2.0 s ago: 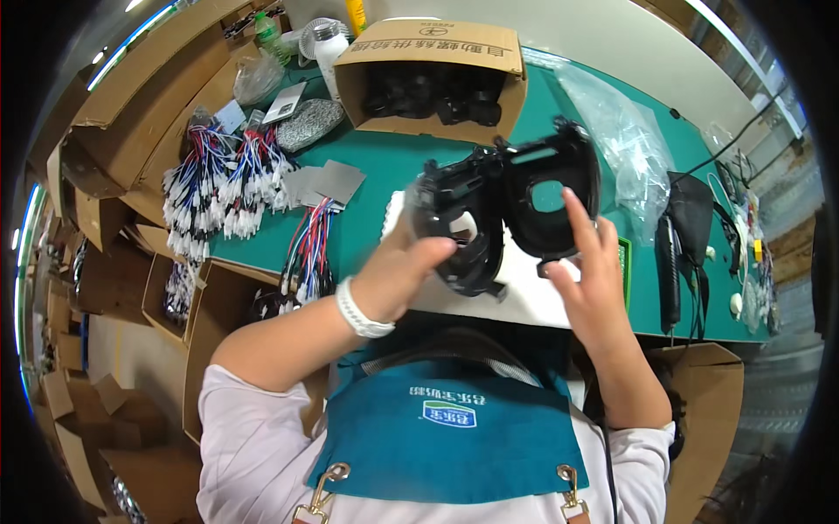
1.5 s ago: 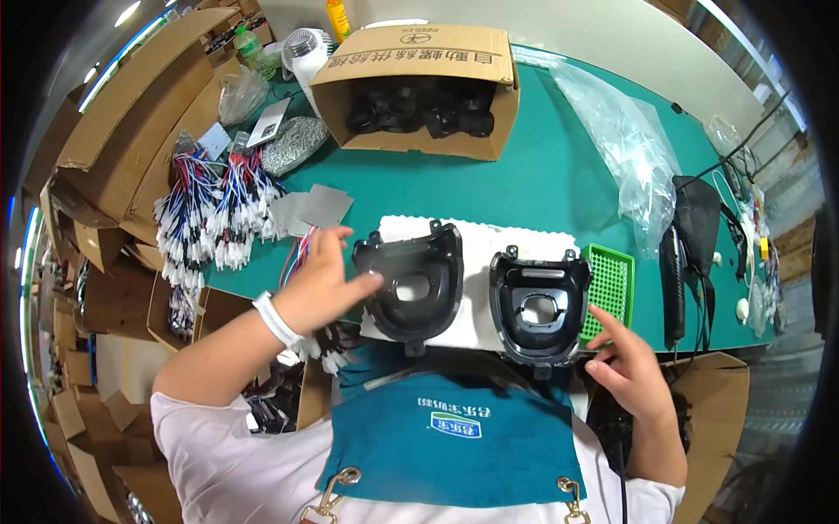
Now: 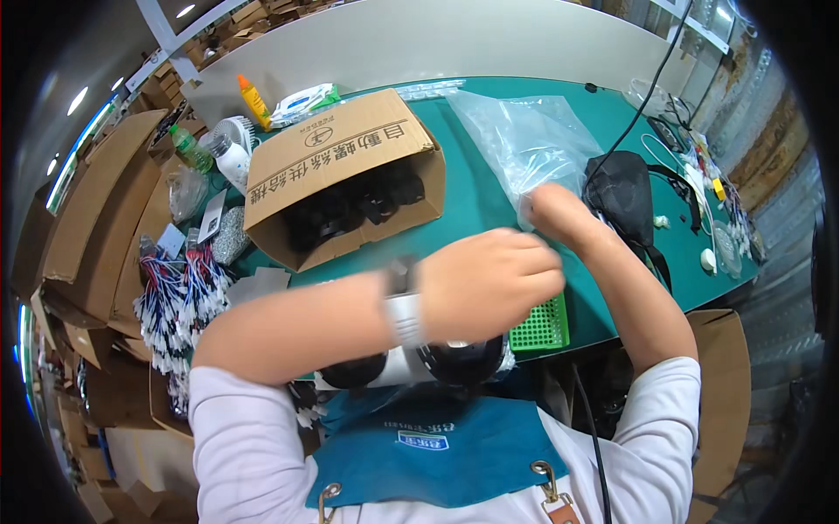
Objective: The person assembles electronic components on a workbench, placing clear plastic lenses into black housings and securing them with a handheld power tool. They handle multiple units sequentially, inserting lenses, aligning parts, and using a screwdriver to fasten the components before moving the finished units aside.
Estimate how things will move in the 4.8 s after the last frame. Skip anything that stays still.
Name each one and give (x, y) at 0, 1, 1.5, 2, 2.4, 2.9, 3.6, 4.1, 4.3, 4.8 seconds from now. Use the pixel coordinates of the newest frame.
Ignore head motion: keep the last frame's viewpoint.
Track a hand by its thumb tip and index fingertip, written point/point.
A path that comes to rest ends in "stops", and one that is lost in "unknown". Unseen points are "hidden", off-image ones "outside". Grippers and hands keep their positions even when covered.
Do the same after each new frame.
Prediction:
clear plastic bag: (527, 147) (542, 155) (535, 153) (533, 149) (532, 146) (534, 147) (537, 163) stops
clear plastic lens: hidden hidden hidden hidden hidden hidden (521, 341) (484, 382) (487, 397) (472, 400)
left hand: (518, 299)/(547, 288) (529, 247)/(526, 236) (529, 261)/(530, 249) (513, 269)/(519, 254) (514, 261)/(536, 238) (511, 263)/(530, 239) (496, 362)/(509, 299) (460, 404)/(496, 340) (449, 416)/(494, 368) (471, 424)/(481, 368)
right hand: (534, 209)/(531, 207) (533, 200)/(522, 191) (530, 196)/(523, 185) (544, 185)/(540, 180) (552, 183)/(550, 180) (547, 184)/(543, 178) (560, 364)/(548, 354) (528, 393)/(509, 386) (533, 410)/(510, 404) (518, 413)/(537, 400)

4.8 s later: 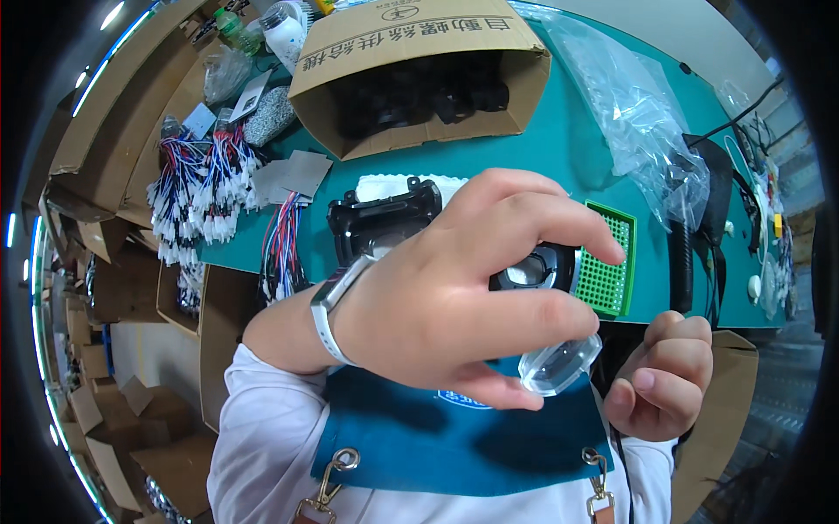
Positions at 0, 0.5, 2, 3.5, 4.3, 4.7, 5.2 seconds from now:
clear plastic bag: (632, 115) (632, 115) (632, 115) (631, 109) (626, 99) (625, 94) (630, 101)
clear plastic lens: (560, 362) (550, 291) (388, 235) (391, 251) stops
left hand: (546, 390)/(585, 323) (543, 301)/(558, 279) (393, 240)/(363, 231) (383, 310)/(372, 264) (392, 310)/(388, 259) (390, 312)/(385, 257) (377, 298)/(362, 243)
right hand: (587, 385)/(625, 378) (571, 365)/(625, 295) (409, 257)/(394, 212) (669, 177)/(668, 173) (625, 147)/(620, 136) (630, 151)/(624, 134) (647, 146)/(659, 131)

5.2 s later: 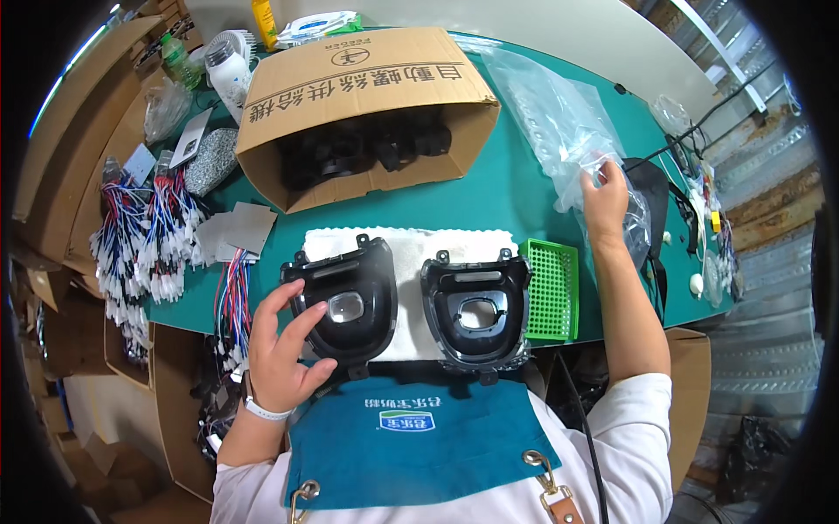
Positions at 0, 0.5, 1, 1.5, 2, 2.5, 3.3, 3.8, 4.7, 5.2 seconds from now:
clear plastic bag: (566, 131) (572, 158) stops
clear plastic lens: (594, 170) (472, 364) (470, 424) (471, 461) (467, 479) (468, 479) (481, 303) (481, 307) stops
black retaining ring: hidden hidden hidden hidden hidden hidden hidden hidden (364, 175) (457, 314)
black retaining ring: hidden hidden hidden hidden hidden hidden hidden hidden (343, 178) (398, 318)
left hand: (339, 360)/(316, 305) (460, 399)/(468, 355) (448, 427)/(457, 408) (457, 480)/(461, 453) (451, 491)/(456, 464) (450, 492)/(449, 456) (316, 332)/(300, 292) (363, 196)/(346, 172) (359, 215)/(350, 167) (420, 405)/(428, 356)
right hand: (582, 173)/(594, 157) (488, 370)/(487, 344) (477, 418)/(500, 437) (481, 450)/(500, 426) (476, 459)/(495, 453) (475, 465)/(494, 461) (503, 317)/(502, 288) (507, 317)/(504, 288) (540, 337)/(547, 292) (482, 334)/(477, 315)

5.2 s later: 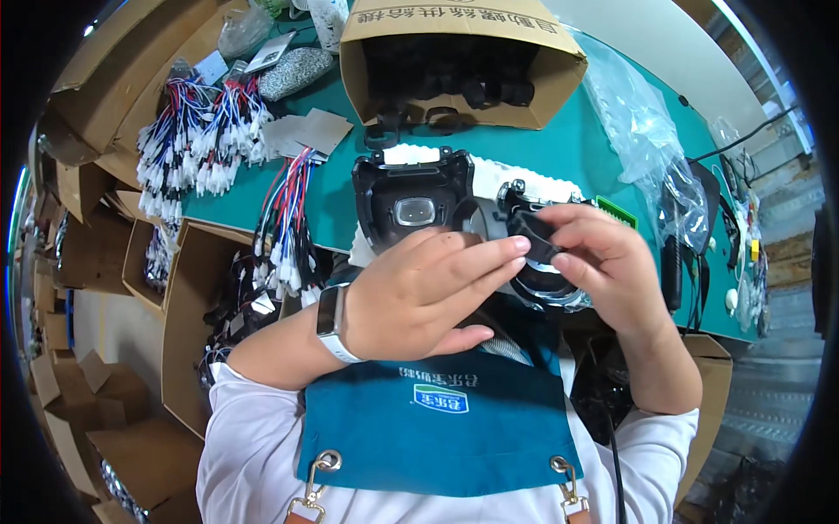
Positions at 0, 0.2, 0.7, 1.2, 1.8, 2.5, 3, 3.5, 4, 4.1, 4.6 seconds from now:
black plastic housing: (413, 203) (413, 203) (413, 203) (413, 203) (413, 203) (410, 210) (415, 214) (415, 208) (447, 155) (452, 146) (442, 134)
black plastic housing: (544, 255) (544, 255) (544, 255) (544, 255) (544, 255) (544, 255) (544, 255) (544, 255) (546, 254) (549, 253) (507, 246)
black retaining ring: (535, 233) (558, 241) (550, 250) (546, 250) hidden hidden hidden (532, 249) stops
black retaining ring: (477, 223) (399, 255) (393, 243) (402, 243) (439, 234) (422, 207) (429, 215) (448, 138) stops
left hand: (477, 328)/(503, 266) (401, 282)/(410, 249) (368, 259)/(372, 214) (376, 257)/(386, 209) (431, 258)/(434, 200) (415, 258)/(384, 177) (431, 280)/(389, 186) (411, 298)/(419, 260) (450, 218)/(453, 212) (448, 204)/(452, 196) (359, 152)/(362, 117)
right hand: (554, 262)/(552, 242) (577, 260)/(570, 222) (574, 271)/(561, 223) (567, 279)/(560, 223) (468, 270)/(461, 241) (455, 224)/(433, 193) (451, 228)/(420, 192) (526, 277)/(516, 212) (540, 317)/(538, 301) (538, 317)/(536, 302) (516, 321)/(519, 287)

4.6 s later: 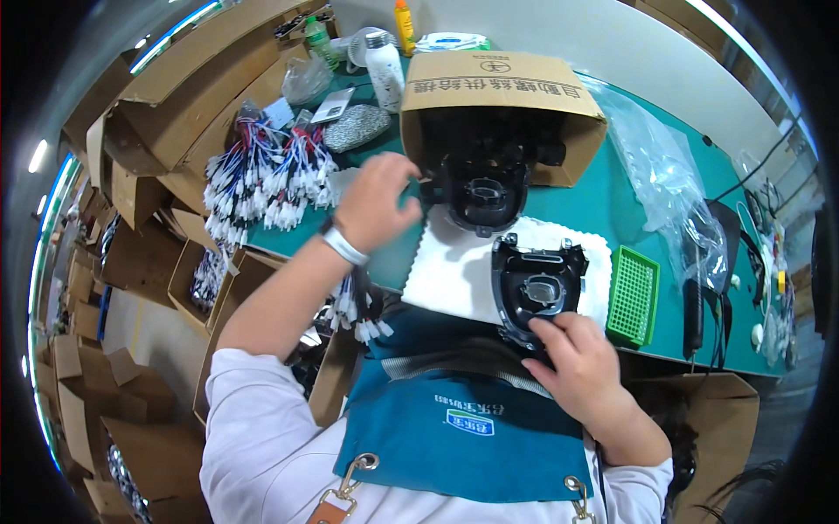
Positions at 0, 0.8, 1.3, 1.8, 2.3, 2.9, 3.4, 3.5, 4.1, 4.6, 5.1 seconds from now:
LED board with wires: hidden (316, 129) (237, 102) (221, 221) (229, 241) (449, 239) (548, 289) (542, 286) (535, 296) (523, 288) (542, 296)
black electric screwdriver: (692, 314) (705, 291) (762, 323) (732, 271) (721, 268) (718, 253) (710, 314) (693, 302) (710, 278) (702, 275) (696, 297)
left hand: (414, 206)/(416, 175) (338, 156)/(304, 98) (271, 102)/(208, 89) (178, 279)/(215, 182) (203, 292)/(211, 191) (452, 282)/(460, 209) (544, 320)/(555, 268) (544, 313)/(552, 267) (528, 297)/(532, 288) (524, 303)/(519, 292) (529, 325)/(546, 284)
right hand: (546, 357)/(548, 325) (691, 301)/(723, 275) (766, 314)/(767, 309) (749, 275)/(740, 239) (730, 275)/(719, 235) (709, 236)/(725, 226) (757, 349)/(753, 255) (742, 337)/(733, 238) (682, 289)/(674, 212) (668, 287)/(666, 219) (744, 325)/(733, 234)

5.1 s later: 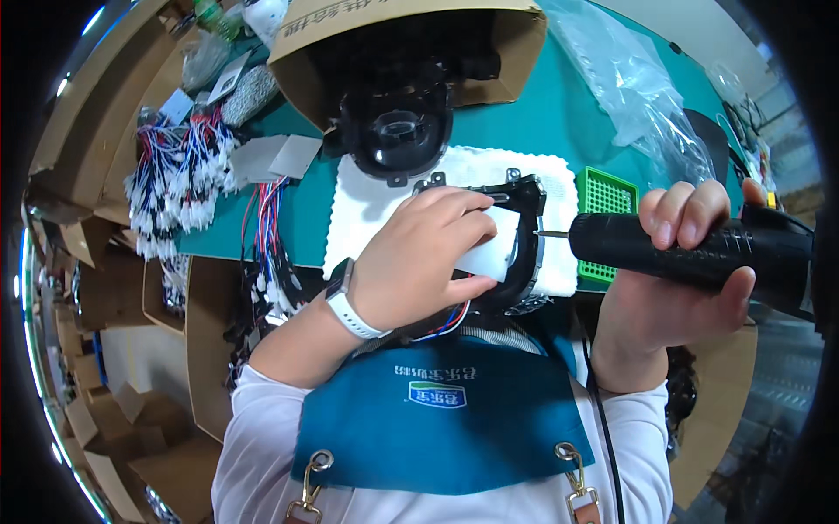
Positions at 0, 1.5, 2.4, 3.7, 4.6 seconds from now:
black plastic housing: (498, 242) (498, 242) (506, 245) (506, 255) (516, 254)
LED board with wires: (488, 245) (499, 231) (505, 232) (509, 236) (520, 235)
black electric screwdriver: (695, 252) (638, 204) (633, 153) (725, 265) (745, 297)
left hand: (477, 281)/(490, 230) (505, 265)/(509, 205) (510, 266)/(519, 212) (453, 318)/(496, 269) (491, 306)/(519, 260)
right hand: (765, 314)/(748, 169) (600, 237)/(594, 106) (635, 229)/(570, 106) (725, 282)/(730, 209) (791, 340)/(802, 248)

